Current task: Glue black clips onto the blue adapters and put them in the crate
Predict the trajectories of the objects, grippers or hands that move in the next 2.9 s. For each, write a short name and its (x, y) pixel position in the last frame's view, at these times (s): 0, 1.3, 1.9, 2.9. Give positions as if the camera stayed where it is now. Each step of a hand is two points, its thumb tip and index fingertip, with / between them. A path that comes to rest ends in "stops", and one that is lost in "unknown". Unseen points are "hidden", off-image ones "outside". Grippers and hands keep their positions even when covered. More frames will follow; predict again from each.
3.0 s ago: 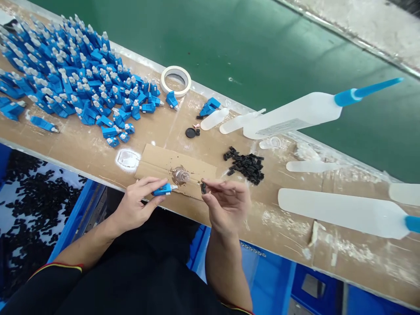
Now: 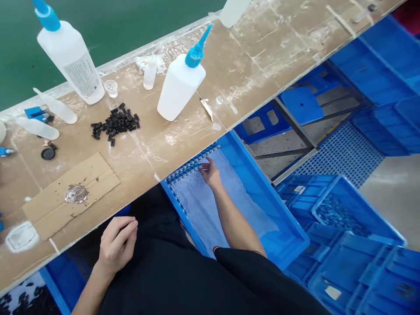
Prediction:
left hand: (133, 227)/(140, 225) (130, 229)/(136, 229) (129, 229)/(135, 229) (124, 232)/(130, 232)
right hand: (200, 168)/(204, 160) (206, 163)/(203, 164) (204, 165)/(198, 167) (191, 177)/(187, 178)

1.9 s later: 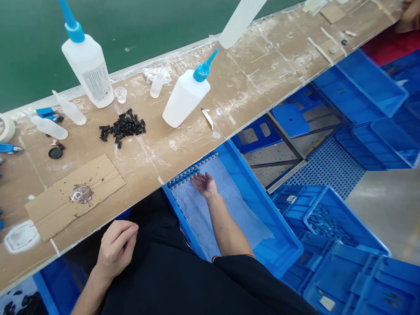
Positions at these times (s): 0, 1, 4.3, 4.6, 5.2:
blue adapter with white tip: outside outside (5, 270) (49, 258) (83, 247)
small black clip: hidden hidden hidden (122, 150) (101, 190)
left hand: (133, 230)/(139, 230) (128, 233)/(134, 233) outside (20, 269)/(22, 249) (84, 243)/(95, 237)
right hand: (203, 171)/(197, 173) (191, 182)/(187, 183) (159, 155)/(159, 153) (125, 148)/(120, 152) (91, 244)/(77, 252)

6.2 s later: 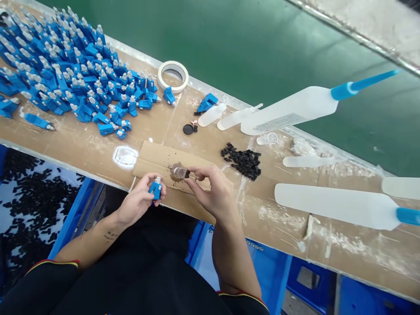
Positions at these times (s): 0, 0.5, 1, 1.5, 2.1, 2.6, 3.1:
blue adapter with white tip: (156, 189) (157, 188) (175, 203) (171, 211) (178, 213) (184, 221) (254, 252)
small black clip: (187, 174) (189, 174) (190, 204) hidden hidden hidden hidden
left hand: (158, 193)/(162, 180) (163, 199)/(161, 175) (177, 191)/(181, 203) (180, 191)/(172, 207) (178, 221)/(178, 214) (179, 224)/(178, 234) (198, 239)/(218, 240)
right hand: (186, 179)/(191, 179) (187, 179)/(193, 174) (188, 210)/(198, 203) (184, 215)/(179, 221) (179, 218)/(177, 203) (188, 225)/(179, 213) (255, 252)/(250, 255)

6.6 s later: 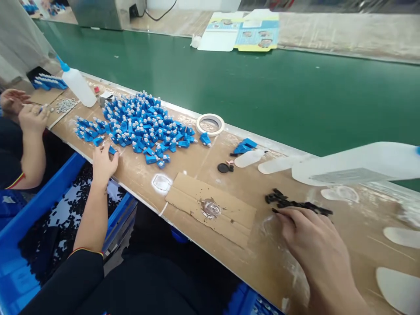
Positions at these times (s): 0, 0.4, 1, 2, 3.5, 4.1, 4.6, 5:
blue adapter with white tip: (112, 151) (129, 170) (203, 238) (182, 215) (213, 229) (213, 240) (213, 249) (242, 293)
small black clip: (276, 211) (298, 253) hidden (225, 212) (218, 235) hidden hidden hidden
left hand: (118, 153)/(112, 143) (128, 164)/(140, 164) (231, 252)/(219, 255) (183, 209)/(194, 213) (218, 238)/(208, 230) (213, 252)/(214, 236) (210, 254)/(222, 251) (232, 283)/(242, 290)
right hand: (280, 213)/(275, 214) (297, 254)/(294, 249) (219, 257)/(223, 242) (223, 217)/(233, 218) (217, 242)/(214, 240) (223, 247)/(229, 224) (229, 259)/(218, 246) (249, 294)/(237, 285)

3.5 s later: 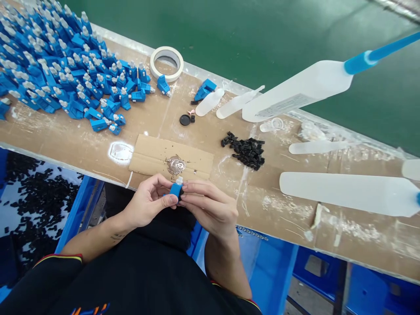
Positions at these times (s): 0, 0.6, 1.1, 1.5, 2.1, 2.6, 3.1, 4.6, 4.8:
blue adapter with white tip: (176, 190) (177, 200) (178, 207) (204, 227) (257, 232) hidden hidden hidden hidden
blue adapter with white tip: hidden hidden hidden hidden hidden hidden hidden (113, 157) (116, 166)
small black clip: hidden hidden hidden hidden hidden hidden hidden (234, 178) (225, 184)
left hand: (180, 198)/(172, 192) (178, 210)/(178, 195) (176, 211)/(186, 206) (196, 223)/(204, 224) (202, 224)/(219, 225) (191, 211)/(201, 210) unknown
right hand: (181, 200)/(177, 201) (186, 204)/(189, 181) (192, 212)/(182, 203) (209, 228)/(200, 223) (259, 235)/(256, 236) (254, 223)/(253, 225) (312, 243)/(304, 238) (230, 180)/(234, 174) (220, 187)/(222, 179)

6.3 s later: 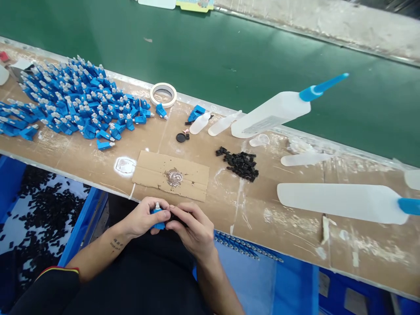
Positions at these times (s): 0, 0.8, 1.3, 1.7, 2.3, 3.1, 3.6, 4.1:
blue adapter with white tip: (157, 211) (149, 200) (154, 197) (172, 203) (167, 203) (178, 216) (228, 246) (272, 258)
blue adapter with white tip: (159, 225) (137, 210) (140, 210) (155, 214) (153, 218) (159, 219) (179, 228) (200, 239)
small black clip: (183, 200) (180, 177) (188, 185) (178, 209) hidden hidden hidden hidden
left hand: (174, 211)/(172, 217) (149, 199)/(160, 189) (153, 195)/(159, 187) (169, 201)/(176, 193) (166, 200)/(174, 196) (176, 225)/(175, 216) (199, 247)/(204, 235) (202, 235)/(202, 216)
right hand: (168, 221)/(169, 205) (183, 179)/(181, 176) (185, 189)/(190, 185) (177, 212)/(182, 212) (171, 214)/(166, 208) (182, 223)/(183, 211) (245, 251)/(232, 246) (276, 253)/(273, 254)

